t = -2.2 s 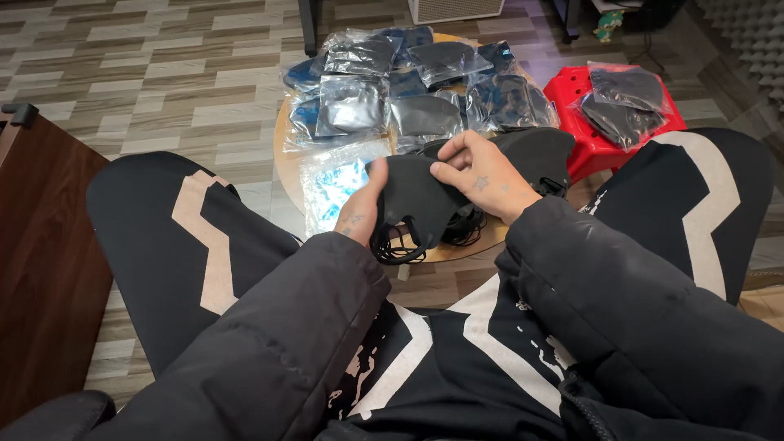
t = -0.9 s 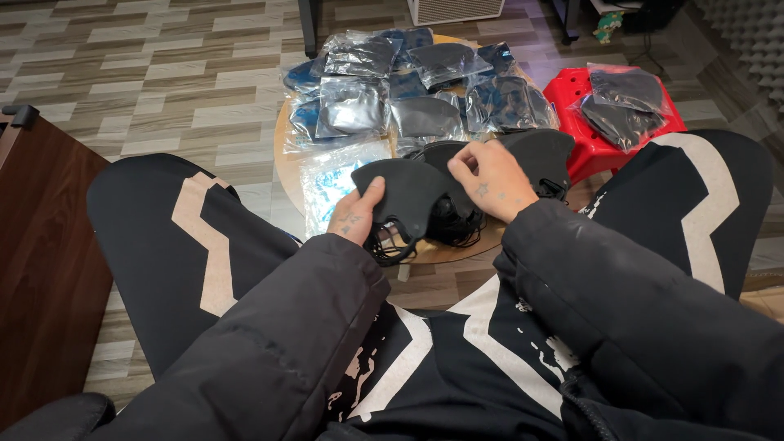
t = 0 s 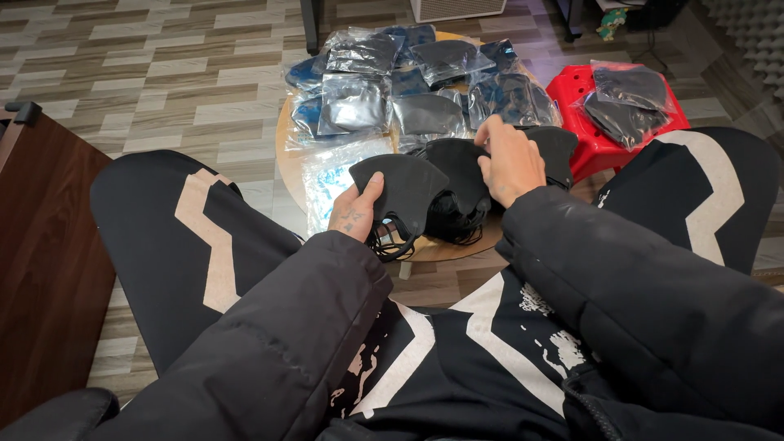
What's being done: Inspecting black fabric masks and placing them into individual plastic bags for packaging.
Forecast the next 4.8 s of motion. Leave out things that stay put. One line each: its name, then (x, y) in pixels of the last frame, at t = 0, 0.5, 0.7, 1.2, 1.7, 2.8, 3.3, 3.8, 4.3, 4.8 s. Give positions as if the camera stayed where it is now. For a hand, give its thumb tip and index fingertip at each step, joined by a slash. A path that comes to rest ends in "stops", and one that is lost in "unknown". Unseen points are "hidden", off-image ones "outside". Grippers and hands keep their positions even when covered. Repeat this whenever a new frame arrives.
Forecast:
stack of black fabric masks: (402, 191) (391, 188) (397, 187) (417, 196) (419, 194) (394, 193) (394, 195) (394, 190) (400, 183) (422, 198)
black fabric mask: (456, 167) (473, 179) (422, 197) (420, 194) (420, 192) (396, 190) (397, 191) (395, 186) hidden hidden
black fabric mask: hidden hidden hidden hidden hidden (449, 161) (456, 165) (492, 128) (420, 208) (424, 195)
left hand: (384, 171)/(367, 177) (372, 171)/(363, 174) (390, 167)/(387, 171) (396, 145)/(398, 167) (367, 148)/(394, 142) (371, 182)/(355, 190) (373, 183)/(356, 189) (371, 175)/(359, 181) (413, 173)/(398, 171) (404, 148)/(402, 173)
right hand: (482, 160)/(483, 144) (489, 147)/(483, 146) (441, 173)/(434, 165) (438, 172)/(444, 165) (441, 162)/(436, 184) (463, 184)/(474, 152) (478, 160)/(488, 144) (521, 118)/(525, 108) (432, 183)/(429, 173) (444, 170)/(452, 165)

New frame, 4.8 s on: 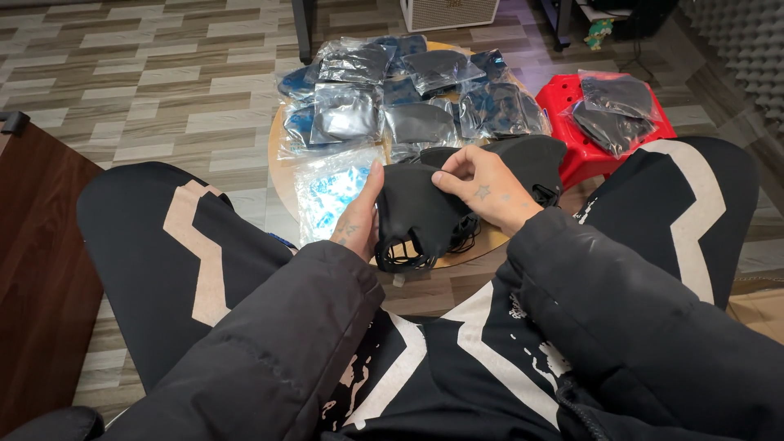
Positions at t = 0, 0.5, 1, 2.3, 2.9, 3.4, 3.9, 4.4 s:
stack of black fabric masks: (414, 207) (417, 205) (417, 206) (402, 200) (376, 192) (406, 209) (414, 205) (414, 203)
black fabric mask: (416, 203) (419, 201) (418, 203) (404, 195) (378, 188) hidden hidden hidden
black fabric mask: hidden hidden hidden (453, 167) (468, 182) (413, 209) (415, 203) (415, 200)
left hand: (395, 159)/(395, 181) (363, 158)/(389, 154) (369, 164)/(396, 161) (385, 183)/(375, 185) (360, 177)/(357, 182) (408, 184)/(398, 184) (398, 173)/(399, 181) (369, 162)/(390, 155)
right hand: (436, 179)/(443, 173) (441, 173)/(435, 192) (430, 169)/(427, 193) (468, 170)/(481, 151) (491, 154)/(483, 151) (430, 182)/(435, 178) (428, 166)/(431, 168) (431, 165)/(427, 193)

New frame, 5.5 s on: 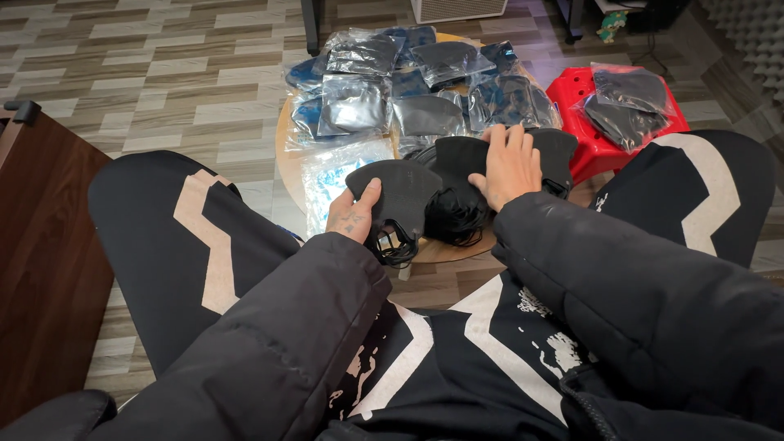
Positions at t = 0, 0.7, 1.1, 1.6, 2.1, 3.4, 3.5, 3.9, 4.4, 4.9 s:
stack of black fabric masks: (396, 197) (391, 192) (395, 189) (415, 199) (423, 196) (438, 179) (443, 175) (470, 166) stops
black fabric mask: (461, 160) (477, 161) (420, 205) (419, 197) (424, 192) hidden hidden hidden hidden hidden
left hand: (377, 181)/(357, 184) (368, 175)/(353, 179) (386, 171)/(376, 172) (395, 160)/(390, 172) (382, 156)/(395, 164) (412, 180)/(405, 174) (398, 168)/(392, 166) (346, 198)/(334, 191) (345, 200)/(334, 194) (340, 195)/(322, 187)
right hand: (474, 178)/(490, 145) (501, 135)/(501, 129) (440, 175)/(427, 169) (439, 174)/(442, 170) (443, 161)/(441, 181) (437, 178)/(438, 175) (444, 172)/(446, 170) (474, 161)/(478, 160) stops

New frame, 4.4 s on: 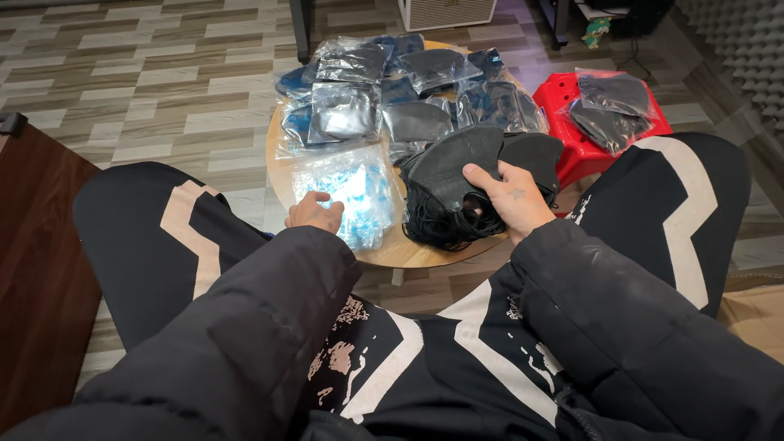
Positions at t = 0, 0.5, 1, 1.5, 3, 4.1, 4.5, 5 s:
stack of black fabric masks: (456, 170) (455, 172) (454, 173) (454, 173) (445, 173) (462, 90) (447, 111) (447, 178)
clear plastic bag: (348, 192) (346, 196) (345, 194) (344, 192) (344, 155) (407, 150) (410, 164) (427, 180)
left hand: (336, 207)/(325, 201) (331, 202)/(312, 195) (349, 185)/(342, 192) (363, 180)/(345, 187) (349, 167)/(336, 161) (389, 170)/(384, 137) (398, 179)/(397, 140) (415, 174)/(413, 147)
right hand: (463, 166)/(468, 167) (462, 168)/(467, 168) (463, 169)/(468, 169) (461, 170)/(464, 173) (455, 174)/(461, 166) (473, 92)/(465, 78) (456, 113)/(444, 113) (444, 176)/(450, 173)

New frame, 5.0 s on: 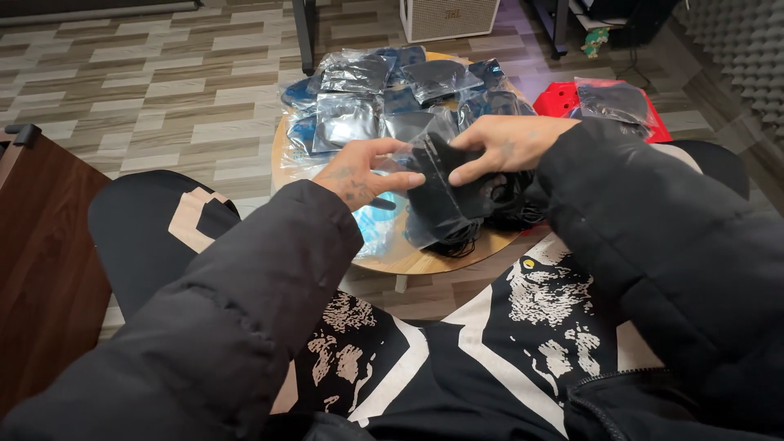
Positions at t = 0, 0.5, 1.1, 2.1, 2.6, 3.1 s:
stack of black fabric masks: (451, 184) (420, 207) (413, 183) (392, 176) (397, 172) (386, 148)
clear plastic bag: (431, 186) (420, 201) (408, 174) (403, 170) (407, 160) (386, 136)
left hand: (420, 180)/(418, 155) (424, 174)/(419, 142) (402, 169)/(391, 163) (391, 160)/(372, 153) (391, 153)/(376, 153) (371, 137)/(363, 139)
right hand: (448, 182)/(454, 179) (436, 200)/(437, 202) (423, 181)/(428, 185) (436, 153)/(431, 152) (447, 134)/(454, 140) (493, 121)/(493, 122)

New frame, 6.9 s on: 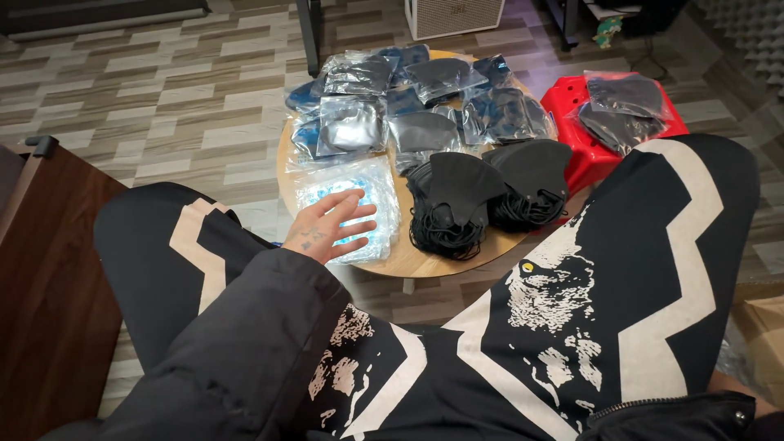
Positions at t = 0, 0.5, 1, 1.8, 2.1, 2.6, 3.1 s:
black fabric mask: (456, 181) (456, 181) (456, 181) (456, 181) (456, 181) (459, 183) (421, 225)
left hand: (357, 196)/(361, 192) (359, 195)/(360, 192) (372, 223)/(366, 215) (373, 229)/(361, 209) (378, 223)/(368, 208) (380, 221)/(374, 207) (413, 194)/(418, 186)

